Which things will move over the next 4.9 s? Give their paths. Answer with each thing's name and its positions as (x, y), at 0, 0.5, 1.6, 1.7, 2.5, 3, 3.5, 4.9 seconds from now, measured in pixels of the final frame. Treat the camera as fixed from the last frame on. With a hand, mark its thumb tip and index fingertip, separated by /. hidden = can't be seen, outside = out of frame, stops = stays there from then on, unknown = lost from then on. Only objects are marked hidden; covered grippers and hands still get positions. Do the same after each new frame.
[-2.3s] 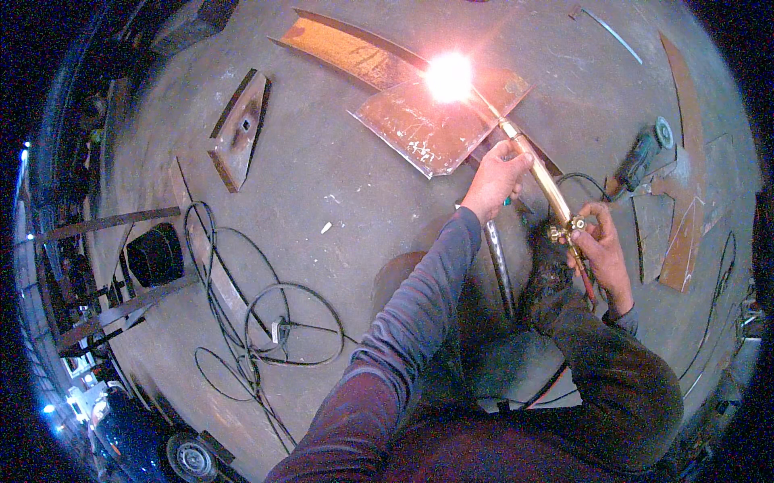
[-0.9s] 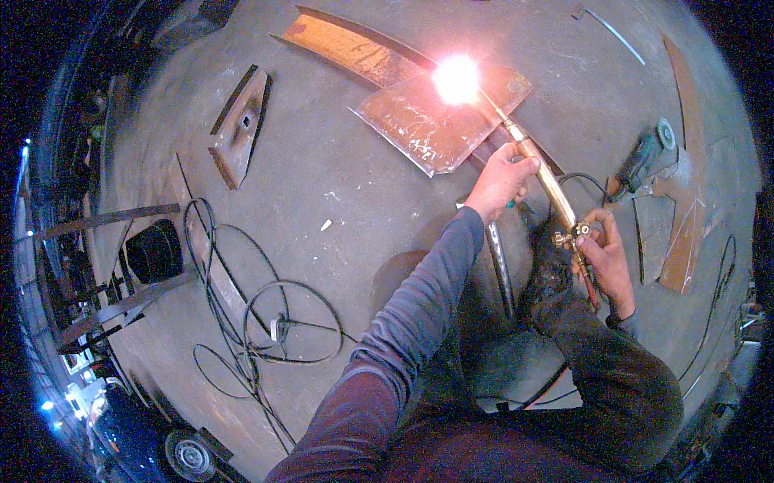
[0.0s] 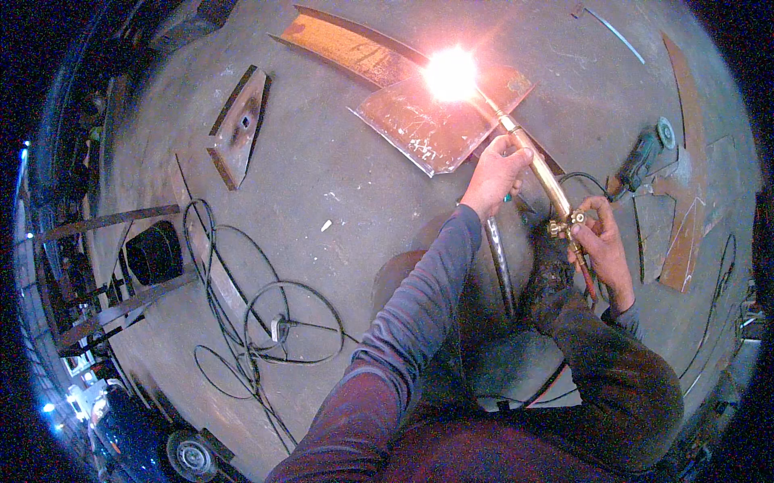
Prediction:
brass gas torch: (537, 163) (541, 166) (574, 129) (592, 132) (571, 121) stops
ball-peen hammer: (498, 250) (498, 250) (475, 236) (493, 233) (510, 155) (506, 103) (496, 108) (486, 103)
left hand: (528, 151)/(526, 147) (538, 163)/(537, 166) (484, 230)/(459, 219) (499, 227)/(480, 217) (525, 159)/(497, 151) (424, 154)/(394, 150) (421, 155)/(388, 138) (423, 159)/(389, 143)
right hand: (574, 225)/(579, 212) (580, 227)/(586, 212) (578, 170)/(580, 159) (596, 184)/(601, 170) (538, 223)/(537, 178) (516, 128)/(503, 100) (510, 123)/(502, 95) (502, 122)/(496, 93)

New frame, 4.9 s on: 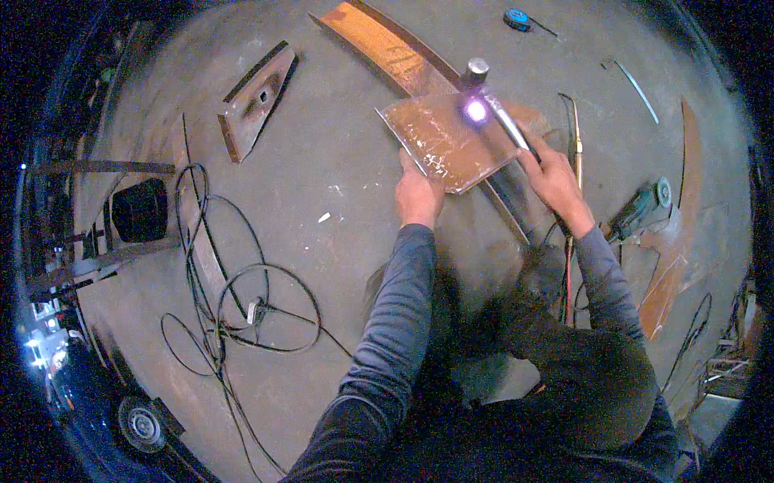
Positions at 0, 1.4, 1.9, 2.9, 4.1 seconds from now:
rusty steel plate with chalk lines: (453, 138) (476, 137) (481, 134) (385, 123) (390, 189)
ball-peen hammer: (514, 133) (579, 171) (599, 212) (592, 205) (470, 179)
left hand: (439, 169)/(409, 146) (406, 155)/(412, 128) (418, 160)/(419, 147) (324, 111)/(326, 130) (382, 169)/(383, 183)
right hand: (523, 153)/(524, 125) (576, 187)/(577, 165) (594, 227)/(594, 206) (591, 247)/(589, 214) (472, 208)/(481, 188)

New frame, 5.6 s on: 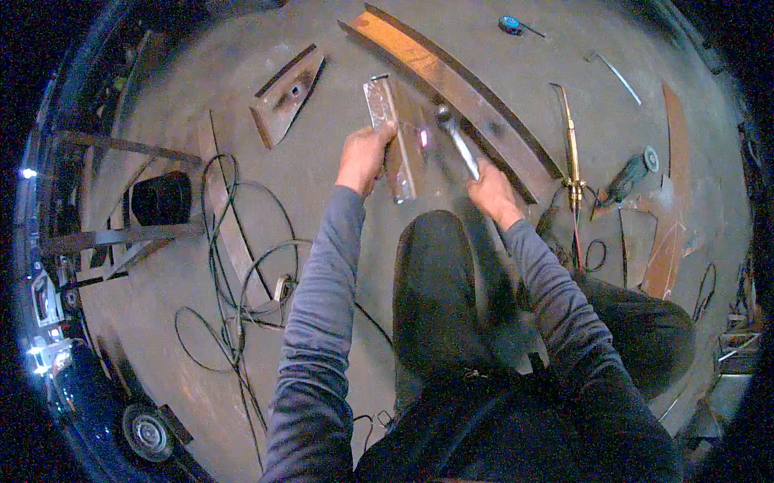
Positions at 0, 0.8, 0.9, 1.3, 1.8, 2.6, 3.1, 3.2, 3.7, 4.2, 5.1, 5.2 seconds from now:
rusty steel plate with chalk lines: (403, 136) (412, 123) (408, 130) (403, 130) (366, 142) (370, 150) (364, 118) (359, 112) (344, 109) (330, 119) (327, 148) (333, 159)
ball-peen hammer: (470, 163) (469, 163) (461, 151) (477, 158) (468, 183) (484, 201) (466, 151) (454, 130) (435, 122) (409, 112) (422, 156) (451, 163)
teal lighter: hidden hidden hidden hidden hidden hidden hidden hidden hidden hidden (316, 200) (329, 219)
left hand: (390, 125)/(388, 146) (408, 109)/(394, 125) (411, 114)/(395, 127) (400, 117)/(393, 134) (350, 147)/(358, 157) (351, 171)/(360, 180) (344, 104)/(350, 116) (345, 92)/(347, 108) (325, 88)/(329, 99) (310, 102)/(317, 111) (302, 157)/(313, 161) (315, 177)/(324, 180)
right hand: (469, 182)/(474, 170) (464, 179)/(472, 167) (461, 174)/(468, 161) (465, 172)/(479, 153) (465, 200)/(469, 194) (477, 220)/(483, 217) (455, 174)/(463, 167) (441, 154)/(451, 142) (420, 143)/(434, 124) (402, 137)/(415, 117) (429, 173)/(432, 161) (458, 180)/(462, 170)

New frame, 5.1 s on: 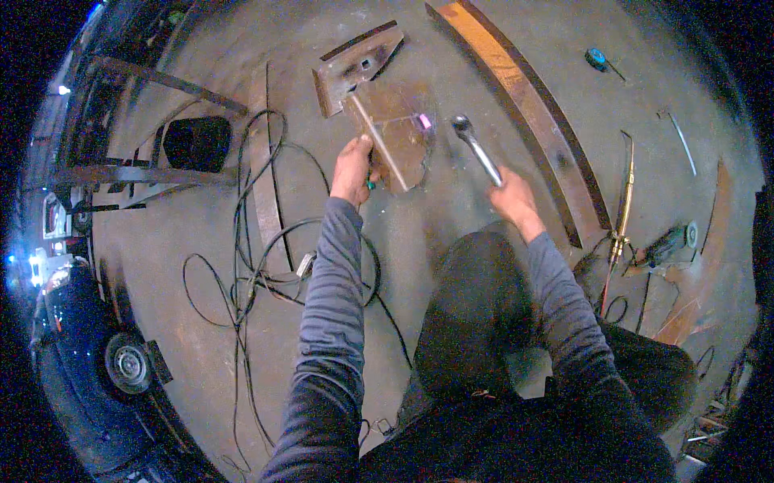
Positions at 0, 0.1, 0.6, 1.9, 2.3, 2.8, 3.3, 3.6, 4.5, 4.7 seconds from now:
rusty steel plate with chalk lines: (393, 132) (396, 144) (413, 159) (433, 173) (433, 173) (430, 176) (437, 167) (471, 157) (444, 166) (431, 166)
ball-peen hammer: (491, 169) (517, 184) (551, 211) (554, 210) (544, 227) (533, 245) stops
teal lighter: (371, 186) (379, 207) (411, 231) hidden hidden hidden hidden hidden hidden hidden
left hand: (367, 136)/(377, 143) (374, 161)/(383, 166) (401, 201)/(415, 206) (420, 251)/(419, 245) (390, 233)/(389, 229) (400, 211)/(395, 206) (399, 205)/(401, 206) (441, 194)/(440, 189) (446, 227)/(444, 219) (456, 233)/(454, 218)
right hand: (492, 188)/(498, 176) (518, 202)/(523, 194) (543, 227)/(550, 223) (544, 230)/(548, 227) (532, 234)/(537, 237) (503, 236)/(505, 235) (484, 231)/(480, 227) (528, 194)/(527, 189) (523, 175)/(528, 165) (532, 207)/(541, 201)

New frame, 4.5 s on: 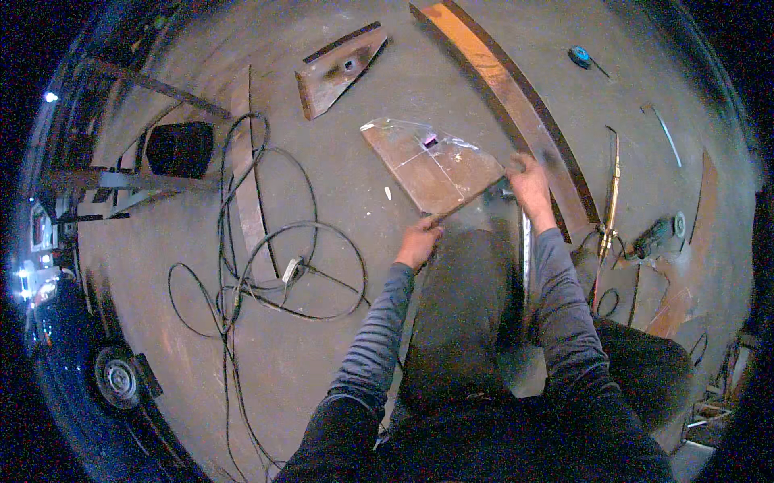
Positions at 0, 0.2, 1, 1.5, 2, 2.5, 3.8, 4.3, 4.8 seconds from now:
ball-peen hammer: (527, 242) (527, 242) (564, 234) (556, 215) (553, 222) (558, 223) (566, 258) (529, 256) (540, 254)
dark metal block fixture: hidden hidden hidden (466, 253) (462, 266) (425, 240) (440, 126) (382, 136) (383, 195)
left hand: (436, 227)/(433, 219) (445, 232)/(442, 218) (422, 243)/(421, 224) (453, 266)/(452, 239) (452, 257)/(455, 240) (417, 237)/(407, 220) (425, 112)/(425, 94) (371, 111)/(363, 124) (369, 191)/(364, 185)
right hand: (510, 172)/(515, 161) (521, 203)/(529, 197) (566, 239)/(569, 234) (550, 193)/(556, 190) (555, 203)/(559, 199) (556, 209)/(559, 207) (564, 255)/(567, 252) (526, 263)/(535, 248) (530, 258)/(534, 246)

